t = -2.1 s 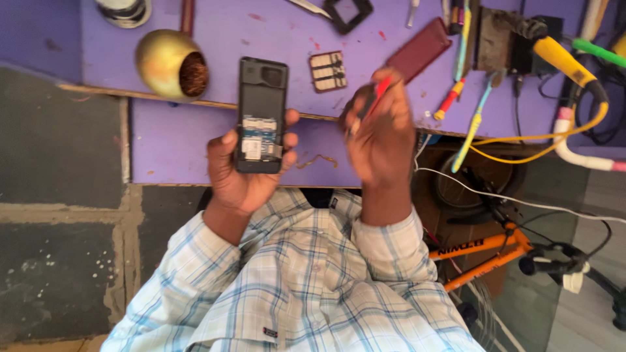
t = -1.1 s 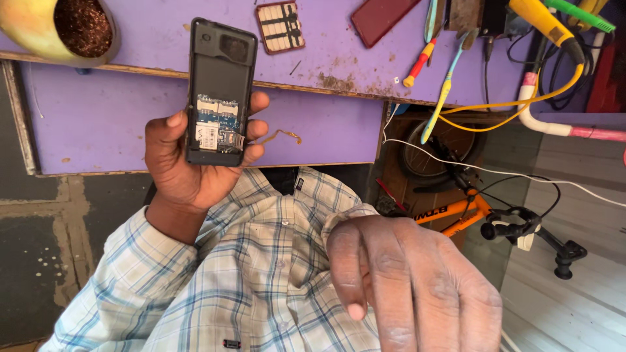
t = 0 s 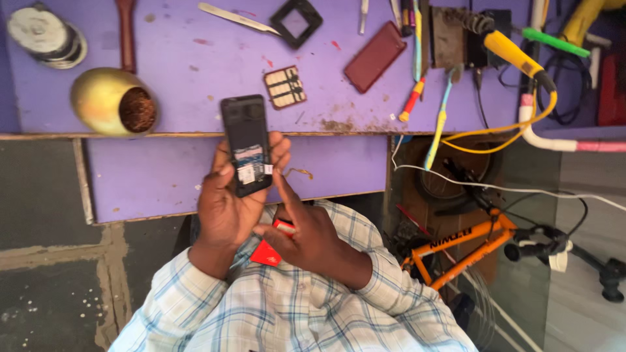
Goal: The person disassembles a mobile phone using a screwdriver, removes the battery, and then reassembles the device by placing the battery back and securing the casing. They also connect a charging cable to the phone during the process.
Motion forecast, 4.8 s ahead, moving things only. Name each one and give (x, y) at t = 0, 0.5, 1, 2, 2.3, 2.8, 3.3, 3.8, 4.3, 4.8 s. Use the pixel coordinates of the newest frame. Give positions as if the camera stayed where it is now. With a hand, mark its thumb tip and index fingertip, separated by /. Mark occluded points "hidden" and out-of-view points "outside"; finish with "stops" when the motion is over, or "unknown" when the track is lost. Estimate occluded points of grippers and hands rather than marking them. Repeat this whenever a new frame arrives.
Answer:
black keypad mobile phone: (246, 145) (261, 148) (250, 139) (247, 91) hidden hidden hidden (248, 132) (254, 130) (251, 127)
red phone battery: (272, 244) (267, 239) (266, 229) hidden hidden hidden (304, 138) (319, 136) (286, 183) (284, 175)
left hand: (227, 165)/(245, 134) (235, 162)/(259, 134) (225, 156)/(252, 126) (256, 133)/(267, 119) (265, 128)/(275, 118) unknown
right hand: (260, 234)/(278, 172) (263, 222)/(278, 170) (251, 217)/(265, 166) (279, 191)/(278, 182) (280, 178)/(279, 167) (297, 167)/(295, 152) (298, 147)/(302, 127) (338, 129)/(323, 121) (257, 165)/(272, 144) (254, 162)/(266, 148)

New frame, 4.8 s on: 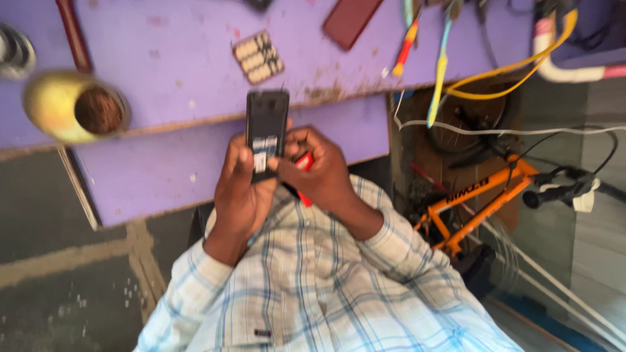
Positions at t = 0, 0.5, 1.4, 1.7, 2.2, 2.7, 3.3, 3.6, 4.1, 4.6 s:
black keypad mobile phone: (266, 135) (254, 144) (282, 148) (275, 147) (256, 135) (262, 138) (226, 134) (212, 129) (205, 100) (220, 80)
red phone battery: (304, 176) (314, 170) (281, 162) (276, 159) (258, 141) (266, 146) hidden hidden hidden hidden
white charging cable: (494, 133) (494, 133) (494, 133) (494, 133) (494, 133) (494, 133) (494, 133) (494, 133) (494, 133) (494, 157)
left hand: (243, 155)/(264, 142) (229, 160)/(255, 134) (251, 155)/(277, 138) (246, 159)/(270, 142) (229, 154)/(252, 135) (242, 152)/(259, 131) (237, 161)/(212, 129) (226, 157)/(198, 134) (224, 130)/(190, 104) (219, 101)/(202, 79)
right hand: (272, 166)/(283, 150) (311, 138)/(309, 119) (275, 149)/(284, 134) (267, 157)/(274, 129) (258, 187)/(260, 147) (270, 181)/(273, 146) (373, 110)/(385, 104) (395, 112)/(409, 107) (390, 113)/(396, 112) (408, 104)/(423, 100)

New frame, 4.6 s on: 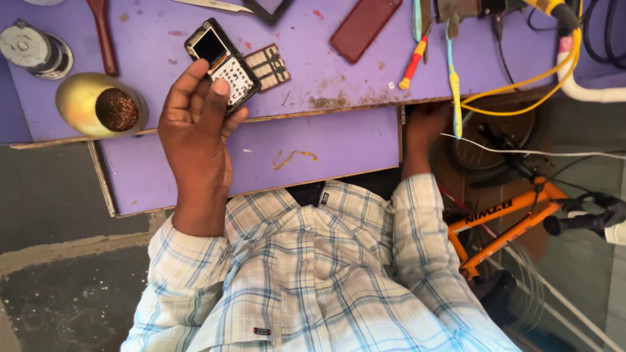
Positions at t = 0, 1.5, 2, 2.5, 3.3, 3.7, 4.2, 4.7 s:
black keypad mobile phone: (223, 65) (194, 39) (194, 31) (207, 23) (166, 3) (190, 21) (205, 35) (205, 35)
white charging cable: (518, 152) (500, 123) (514, 115) (526, 124) (507, 142) (499, 140) (539, 118) (555, 120)
left hand: (221, 85)/(207, 65) (228, 103)/(219, 85) (203, 100)/(221, 64) (226, 72)/(228, 38) (165, 17)/(152, 0) (188, 49)/(186, 30) (300, 133)/(287, 104) (341, 135)/(337, 139)
right hand: (424, 96)/(441, 90) (352, 148)/(349, 143) (350, 150)/(348, 143) (348, 149)/(346, 143) (346, 149)/(344, 144) (345, 150)/(343, 144) (340, 151)/(336, 144) (337, 153)/(334, 150)

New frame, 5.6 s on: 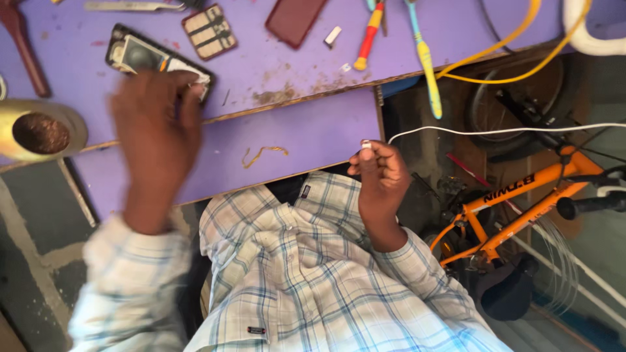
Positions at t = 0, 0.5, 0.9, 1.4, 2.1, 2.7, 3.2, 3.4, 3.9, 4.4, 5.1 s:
black keypad mobile phone: (159, 63) (181, 81) (198, 83) (193, 77) (231, 97) (225, 96) (243, 71) (248, 69) (250, 75) (242, 79) (243, 81)
white charging cable: (469, 133) (474, 133) (473, 142) (473, 147) (461, 117) (452, 133) (462, 144) (463, 139) (451, 147) (448, 131) (448, 135)
left hand: (206, 87)/(197, 83) (182, 90)/(194, 55) (186, 81)/(204, 60) (202, 98)/(213, 64) (237, 120)/(245, 99) (244, 128)/(246, 107) (258, 93)/(266, 52) (255, 107)/(263, 44) (252, 106)/(277, 38) (251, 112)/(262, 35) (249, 112)/(269, 40)
right hand: (365, 152)/(364, 146) (356, 154)/(355, 148) (349, 156)/(348, 149) (341, 150)/(341, 136) (308, 149)/(321, 132) (292, 135)/(298, 121) (311, 103)/(316, 96) (317, 100)/(326, 87) (314, 96)/(319, 95) (303, 104)/(312, 94) (304, 108)/(312, 97)

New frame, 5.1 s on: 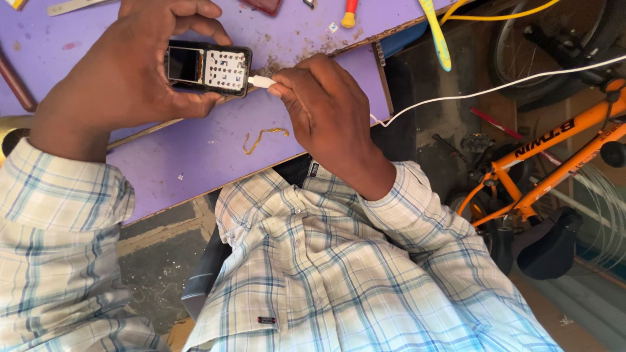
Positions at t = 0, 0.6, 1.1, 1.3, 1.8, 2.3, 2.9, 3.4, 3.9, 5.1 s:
black keypad mobile phone: (205, 67) (207, 66) (208, 65) (207, 66) (208, 74) (207, 70) (179, 96) stops
white charging cable: (455, 97) (456, 99) (460, 108) (456, 101) (442, 103) (453, 107) (421, 150) stops
red and yellow screwdriver: (350, 8) (350, 8) (350, 8) (350, 8) (350, 8) (350, 8) (350, 8) (315, 37) (341, 61) (229, 122)
left hand: (214, 104)/(213, 15) (215, 104)/(207, 17) (214, 101)/(214, 27) (214, 97)/(210, 25) (220, 106)/(206, 37) (218, 98)/(214, 35) (169, 130)/(129, 106) (141, 146)/(117, 149) (143, 153)/(110, 147) (144, 149)/(119, 132)
right hand: (273, 90)/(280, 76) (271, 89)/(278, 77) (270, 95)/(276, 78) (270, 93)/(276, 78) (265, 96)/(273, 85) (262, 95)/(268, 81) (297, 79)/(310, 62) (310, 90)/(313, 53) (350, 73)/(343, 63) (246, 128)/(233, 108)

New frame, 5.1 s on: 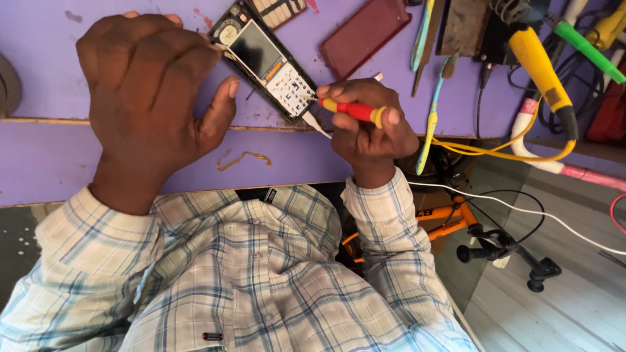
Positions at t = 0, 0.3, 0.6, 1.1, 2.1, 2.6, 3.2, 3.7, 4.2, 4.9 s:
red and yellow screwdriver: (354, 110) (356, 106) (372, 98) (365, 98) (348, 108) (350, 107) (349, 110) (357, 97) (357, 97) (363, 94)
left hand: (219, 88)/(207, 58) (225, 87)/(209, 61) (219, 87)/(208, 63) (210, 85)/(206, 63) (218, 91)/(210, 57) (249, 116)/(246, 66) (274, 131)/(260, 50) (248, 132)/(203, 26) (249, 96)/(206, 42) (255, 82)/(214, 36)
right hand: (341, 119)/(380, 103) (331, 114)/(393, 106) (350, 107)/(421, 91) (340, 110)/(407, 99) (327, 119)/(386, 109) (328, 119)/(387, 109) (329, 122)/(386, 110) (336, 109)/(397, 99) (330, 112)/(383, 100) (333, 109)/(387, 93)

